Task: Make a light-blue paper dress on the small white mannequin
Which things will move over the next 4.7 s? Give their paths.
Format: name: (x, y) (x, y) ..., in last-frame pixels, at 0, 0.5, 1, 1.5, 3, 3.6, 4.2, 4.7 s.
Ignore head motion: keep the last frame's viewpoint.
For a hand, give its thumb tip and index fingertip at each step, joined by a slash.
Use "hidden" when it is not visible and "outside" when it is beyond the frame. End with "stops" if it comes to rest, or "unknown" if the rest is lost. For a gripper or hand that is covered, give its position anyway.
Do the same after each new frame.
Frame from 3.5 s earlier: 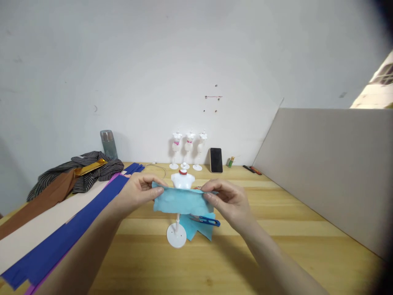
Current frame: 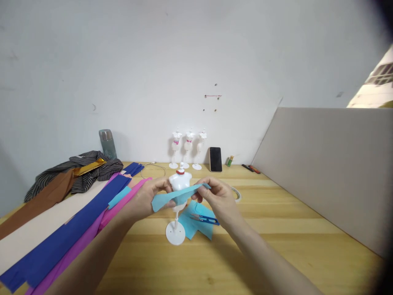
light-blue paper strip: (179, 196) (181, 192) (182, 191) (181, 191) (178, 186) stops
small white mannequin with red collar: (180, 185) (182, 182) (181, 182) (181, 183) (178, 180) (178, 179) stops
left hand: (176, 203)/(169, 199) (176, 197)/(167, 198) (176, 195)/(169, 196) (178, 195)/(170, 196) (176, 189)/(170, 189) (178, 190)/(170, 187) (183, 194)/(171, 187) (178, 189)/(169, 184)
right hand: (196, 184)/(198, 190) (194, 189)/(195, 186) (194, 185)/(198, 189) (189, 188)/(192, 182) (184, 185)/(188, 179) (182, 188)/(185, 177) (183, 187)/(180, 175) (183, 185)/(186, 178)

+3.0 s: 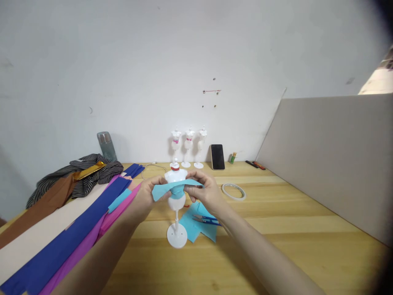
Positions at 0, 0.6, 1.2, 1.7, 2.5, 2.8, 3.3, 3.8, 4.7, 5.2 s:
left hand: (174, 192)/(169, 191) (176, 193)/(168, 189) (182, 197)/(169, 189) (176, 191)/(168, 186) (174, 189)/(168, 185) (176, 189)/(169, 185) (175, 189)/(169, 185) (178, 191)/(170, 184) (169, 184)/(162, 189) (171, 184)/(170, 174)
right hand: (182, 187)/(187, 181) (181, 190)/(184, 179) (182, 189)/(179, 177) (181, 187)/(185, 180) (181, 188)/(189, 195) (179, 189)/(187, 193) (178, 188)/(184, 190) (177, 189)/(186, 191) (178, 190)/(184, 192) (178, 190)/(182, 191)

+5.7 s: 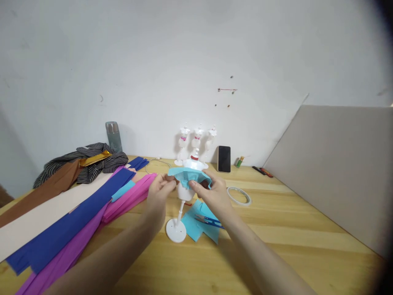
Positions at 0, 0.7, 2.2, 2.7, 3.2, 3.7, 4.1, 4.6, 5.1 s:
light-blue paper strip: (189, 176) (186, 180) (188, 182) (185, 182) (184, 183) (183, 184) (183, 185) (183, 182) (190, 175)
small white mannequin with red collar: (191, 172) (188, 174) (186, 177) (186, 176) (186, 177) (185, 178) (186, 178) (187, 176) (192, 171)
left hand: (179, 179)/(176, 178) (181, 179)/(178, 179) (172, 182)/(182, 177) (156, 166)/(163, 166) (177, 182)/(177, 180) (177, 179)/(177, 181) (176, 179)/(173, 185) (172, 174)/(174, 172) (182, 187)/(185, 185)
right hand: (190, 181)/(196, 185) (187, 185)/(193, 188) (187, 187)/(190, 189) (188, 188)/(193, 191) (186, 189)/(189, 189) (185, 190)/(189, 190) (186, 190)/(189, 190) (186, 188)/(191, 190) (189, 181)/(193, 184)

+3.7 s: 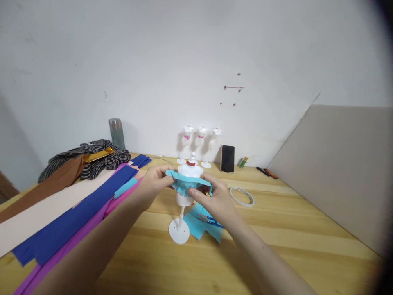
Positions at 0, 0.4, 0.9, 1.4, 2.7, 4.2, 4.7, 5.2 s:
light-blue paper strip: (187, 183) (187, 183) (187, 181) (194, 174) (191, 178) (189, 186) (188, 184) (185, 176)
small white mannequin with red collar: (189, 177) (189, 177) (190, 175) (196, 169) (190, 171) (191, 177) (189, 177) (190, 171)
left hand: (181, 178)/(180, 180) (179, 177)/(177, 184) (175, 173)/(177, 170) (186, 186)/(189, 183) (188, 181)/(181, 180) (191, 183)/(199, 184) (191, 189)/(199, 183) (181, 186)/(186, 186)
right hand: (189, 189)/(193, 189) (189, 189)/(193, 189) (190, 187)/(195, 189) (193, 180)/(197, 183) (198, 185)/(197, 182) (195, 187)/(200, 190) (198, 184)/(206, 182) (199, 186)/(196, 184)

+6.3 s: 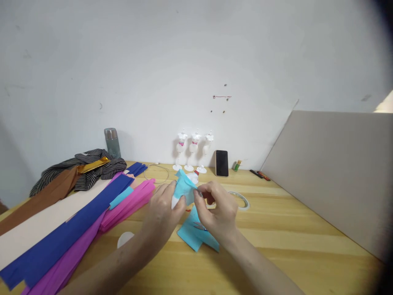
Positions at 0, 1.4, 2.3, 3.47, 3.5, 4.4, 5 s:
light-blue paper strip: (184, 186) (178, 182) (180, 185) (170, 181) (170, 182) (178, 192) (213, 208)
small white mannequin with red collar: (189, 183) (180, 177) (177, 181) (171, 175) (171, 175) (174, 188) (214, 202)
left hand: (178, 195)/(181, 188) (182, 190)/(185, 187) (182, 191)/(183, 187) (177, 187)/(173, 181) (177, 187)/(173, 180) (182, 195)/(187, 187) (183, 206)/(185, 201)
right hand: (199, 191)/(199, 197) (190, 192)/(193, 191) (194, 190)/(205, 204) (179, 203)/(178, 199) (179, 204)/(177, 198) (181, 197)/(178, 191) (219, 213)/(206, 225)

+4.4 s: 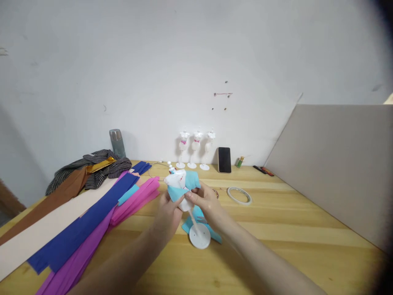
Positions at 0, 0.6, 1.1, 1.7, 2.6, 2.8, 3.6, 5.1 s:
light-blue paper strip: (182, 188) (215, 203) (206, 212) (199, 212) (190, 220) (187, 222) (192, 223) (186, 219)
small white mannequin with red collar: (178, 184) (215, 197) (203, 206) (196, 210) (183, 223) (183, 229) (183, 230) (183, 217)
left hand: (185, 191)/(190, 183) (187, 201)/(188, 196) (189, 206)/(197, 204) (190, 203)/(192, 199) (182, 189)/(184, 201) (182, 189)/(188, 204) (188, 217)/(186, 220) (190, 223)/(192, 204)
right hand: (184, 193)/(181, 188) (220, 206)/(208, 218) (206, 213)/(199, 228) (196, 216)/(193, 231) (199, 223)/(201, 229) (198, 224)/(196, 225) (196, 226)/(192, 220) (193, 224)/(191, 220)

